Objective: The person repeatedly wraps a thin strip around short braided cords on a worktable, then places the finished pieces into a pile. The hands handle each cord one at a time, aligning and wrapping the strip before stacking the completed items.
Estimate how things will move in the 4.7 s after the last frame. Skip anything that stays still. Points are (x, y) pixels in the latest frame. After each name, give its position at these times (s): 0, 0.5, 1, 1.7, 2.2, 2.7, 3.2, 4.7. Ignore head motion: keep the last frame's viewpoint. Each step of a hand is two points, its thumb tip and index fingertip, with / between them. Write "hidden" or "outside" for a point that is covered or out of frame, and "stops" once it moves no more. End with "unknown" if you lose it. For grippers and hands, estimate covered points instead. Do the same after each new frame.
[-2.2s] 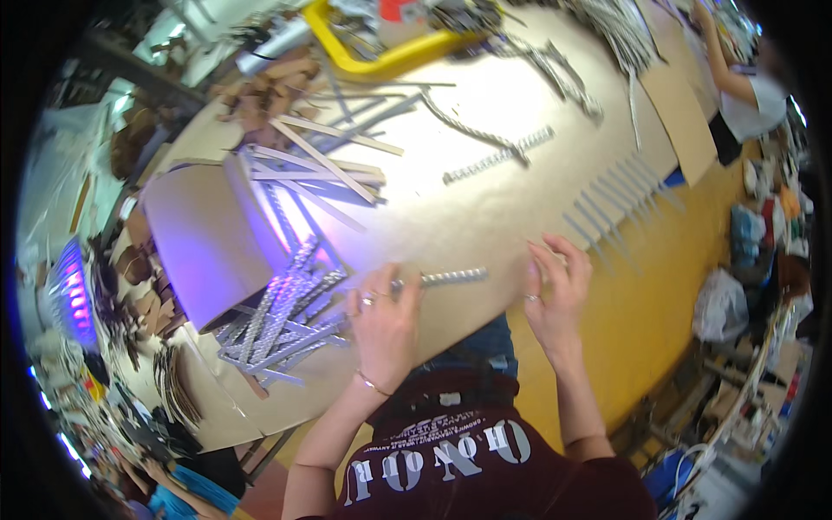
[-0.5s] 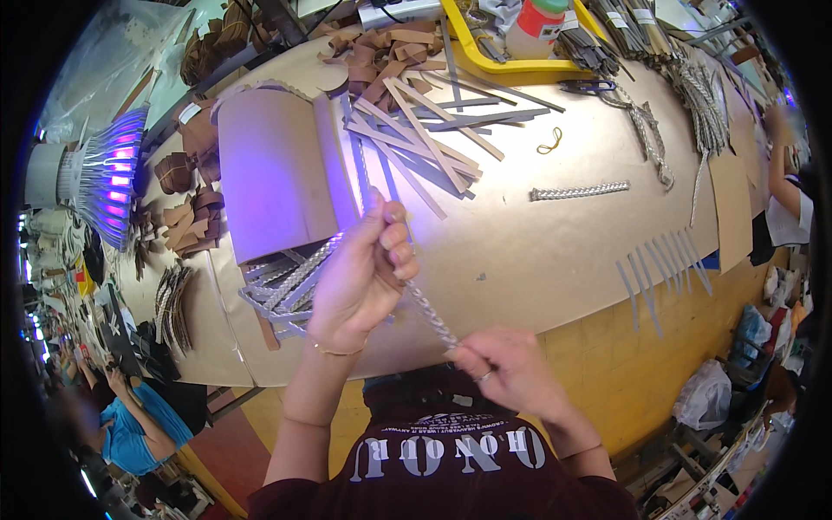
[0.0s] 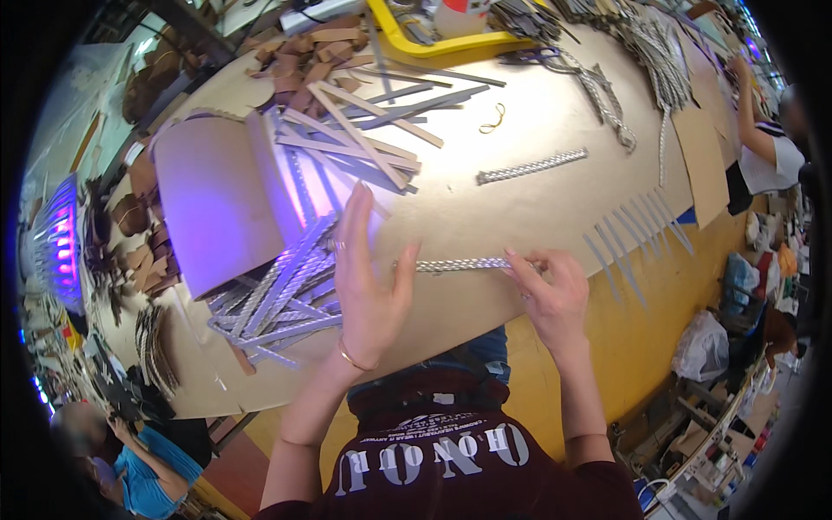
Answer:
silver braided cord: (455, 265) (477, 233) stops
thin grey strip: (602, 265) (602, 265) (599, 261) (538, 322) (561, 235) (538, 175) stops
left hand: (418, 247)/(385, 194) (473, 327)/(472, 277) (480, 326)/(473, 273) (503, 315)/(504, 292) (511, 235)/(510, 214) (481, 232)/(475, 193) (482, 234)/(475, 194) (483, 227)/(474, 183)
right hand: (513, 273)/(509, 253) (556, 293)/(570, 278) (603, 257)/(613, 260) (550, 332)/(562, 329) (537, 235)/(542, 222) (501, 180)/(507, 182) (499, 182)/(505, 185) (515, 174)/(522, 184)

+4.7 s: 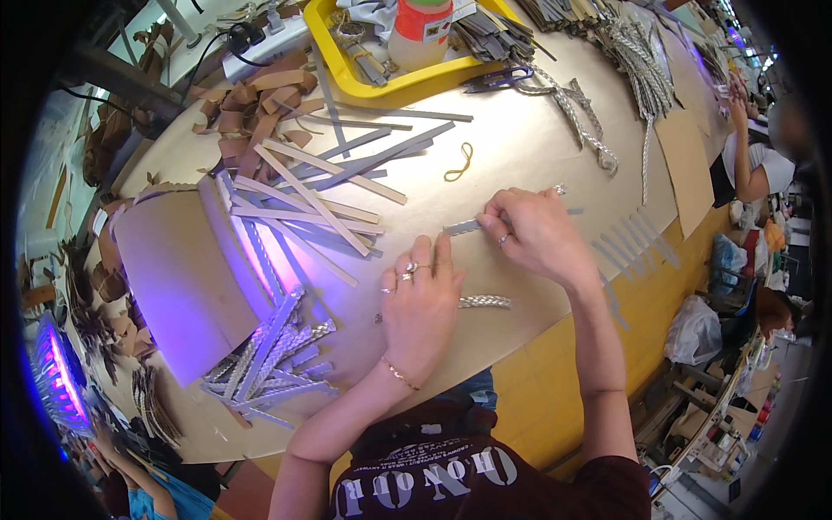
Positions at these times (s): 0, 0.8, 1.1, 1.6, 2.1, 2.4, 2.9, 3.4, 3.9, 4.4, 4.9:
silver braided cord: (502, 212) (471, 252) (462, 254) (453, 259) (453, 256) (461, 251) (458, 254) (459, 251) (455, 250) (455, 251) (444, 258)
thin grey strip: (510, 218) (481, 265) (466, 261) (457, 263) (452, 259) (459, 266) (456, 260) (458, 256) (453, 255) (453, 256) (442, 263)
left hand: (455, 275)/(443, 232) (456, 344)/(435, 293) (465, 335)/(440, 286) (476, 315)/(428, 269) (484, 316)/(449, 264) (483, 316)/(458, 274) (494, 313)/(459, 265) (497, 289)/(463, 251) (502, 286)/(473, 245) (495, 284)/(464, 246) (510, 293)/(488, 242)
right hand: (487, 216)/(496, 223) (436, 270)/(448, 270) (469, 258)/(486, 252) (470, 253)/(485, 251) (466, 249)/(482, 249) (479, 270)/(496, 270) (492, 244)/(505, 241) (500, 234)/(517, 232) (507, 219)/(520, 230) stops

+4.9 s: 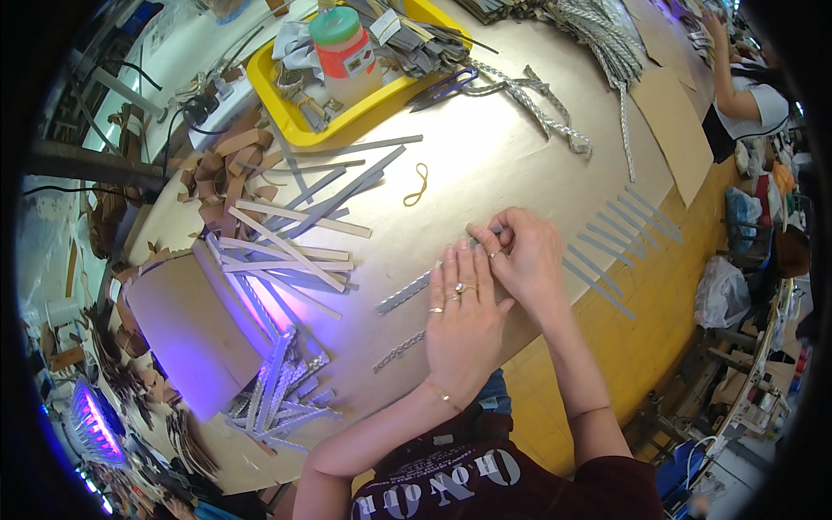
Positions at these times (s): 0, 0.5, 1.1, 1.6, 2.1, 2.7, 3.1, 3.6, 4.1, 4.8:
silver braided cord: (419, 339) (419, 339) (419, 339) (419, 339) (419, 339) (427, 315) (434, 195) (427, 184) stops
silver braided cord: (432, 276) (436, 274) (444, 257) (443, 254) (270, 373) (327, 425) stops
silver braided cord: (524, 99) (524, 99) (524, 99) (524, 99) (524, 99) (548, 137) (492, 286) (446, 316) (448, 314) (432, 322)
thin grey strip: (433, 279) (437, 278) (445, 260) (443, 256) (270, 373) (327, 425) stops
thin grey strip: (599, 289) (599, 289) (599, 289) (599, 289) (599, 289) (599, 289) (599, 289) (599, 289) (588, 277) (533, 375)
right hand: (477, 227)/(497, 232) (490, 218)/(505, 229) (500, 212)/(517, 192) (532, 214)/(542, 200) (530, 192)/(536, 181) (580, 164)/(574, 177) (536, 296)/(530, 301) (490, 302)/(501, 288) (585, 278)/(598, 266) (535, 372)/(551, 368)

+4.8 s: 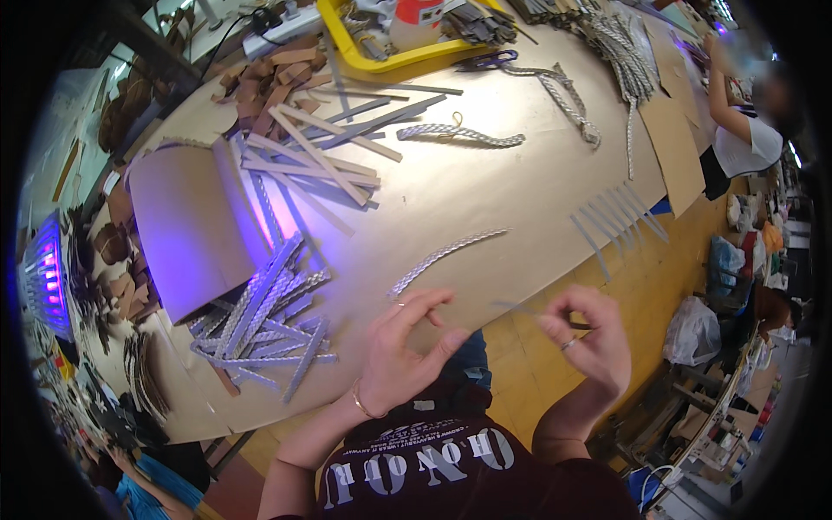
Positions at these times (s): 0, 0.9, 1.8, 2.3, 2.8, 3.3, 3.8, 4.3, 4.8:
silver braided cord: (445, 252) (438, 258) (438, 263) (441, 260) (420, 270) (423, 269) (427, 268) (427, 268) (433, 262)
thin grey strip: (539, 315) (439, 274) (433, 273) (438, 271) (417, 275) (420, 272) (427, 278) (426, 271) (433, 264)
left hand: (454, 324)/(449, 300) (448, 338)/(437, 294) (414, 342)/(402, 318) (420, 328)/(395, 291) (416, 329)/(389, 291) (422, 329)/(394, 291) (435, 329)/(414, 290) (437, 329)/(408, 288) (436, 314)/(412, 277)
right hand: (538, 317)/(552, 318) (419, 261)/(425, 257) (411, 279)/(421, 272) (409, 279)/(419, 273) (437, 258)/(451, 255) (438, 259)/(452, 259) (429, 273)/(448, 270) (427, 267)/(448, 268) (434, 261)/(456, 263)

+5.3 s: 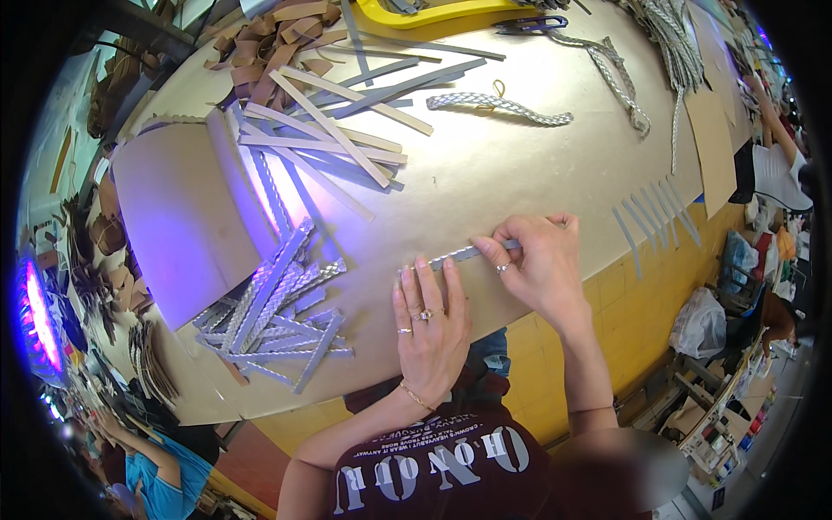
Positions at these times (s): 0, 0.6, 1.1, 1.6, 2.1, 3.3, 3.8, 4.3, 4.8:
silver braided cord: (501, 104) (501, 104) (501, 104) (501, 104) (501, 104) (501, 104) (501, 104) (494, 105) (493, 247)
silver braided cord: (463, 252) (470, 249) (470, 248) (469, 247) (465, 251) (466, 245) (528, 240) (257, 324) hidden
thin grey strip: (464, 256) (472, 252) (471, 251) (469, 251) (466, 255) (467, 248) (529, 242) (257, 324) hidden
left hand: (454, 300)/(446, 260) (453, 296)/(460, 253) (465, 302)/(470, 255) (504, 301)/(495, 253) (506, 300)/(504, 256) (508, 294)/(509, 250) (480, 285)/(484, 266) (292, 337)/(278, 327) (474, 312)/(472, 268)
right hand: (479, 241)/(502, 250) (505, 233)/(526, 243) (501, 232)/(523, 240) (540, 225)/(551, 235) (537, 227)/(548, 238) (546, 217)/(568, 205) (579, 204)/(581, 195) (527, 139)/(539, 126) (511, 249)/(510, 252)

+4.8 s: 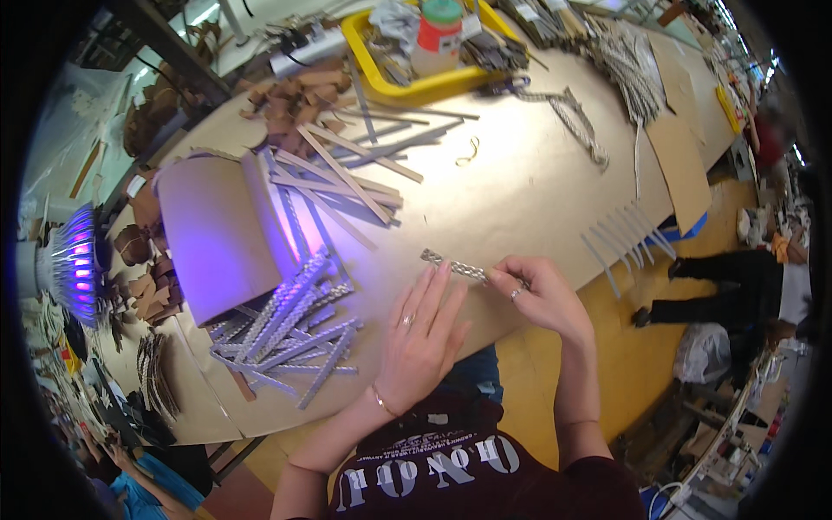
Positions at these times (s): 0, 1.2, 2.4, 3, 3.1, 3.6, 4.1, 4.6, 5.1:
silver braided cord: (476, 273) (471, 269) (450, 270) (485, 275) (488, 263) (496, 260) (497, 260) (487, 270) (486, 270)
thin grey strip: (602, 264) (596, 267) (481, 292) (505, 292) (505, 291) (486, 278) stops
left hand: (462, 329)/(457, 287) (487, 357)/(489, 330) (438, 319)/(425, 280) (426, 299)/(432, 276) (428, 301)/(432, 281) (431, 301)/(429, 281) (438, 314)/(436, 288) (438, 318)/(433, 293) (440, 323)/(435, 292)
right hand: (491, 273)/(492, 278) (582, 277)/(585, 272) (449, 279)/(458, 283) (474, 300)/(484, 301) (469, 300)/(479, 299) (452, 283)/(461, 281) (450, 283)/(459, 282) (471, 280)/(482, 276) (471, 281)/(478, 277)

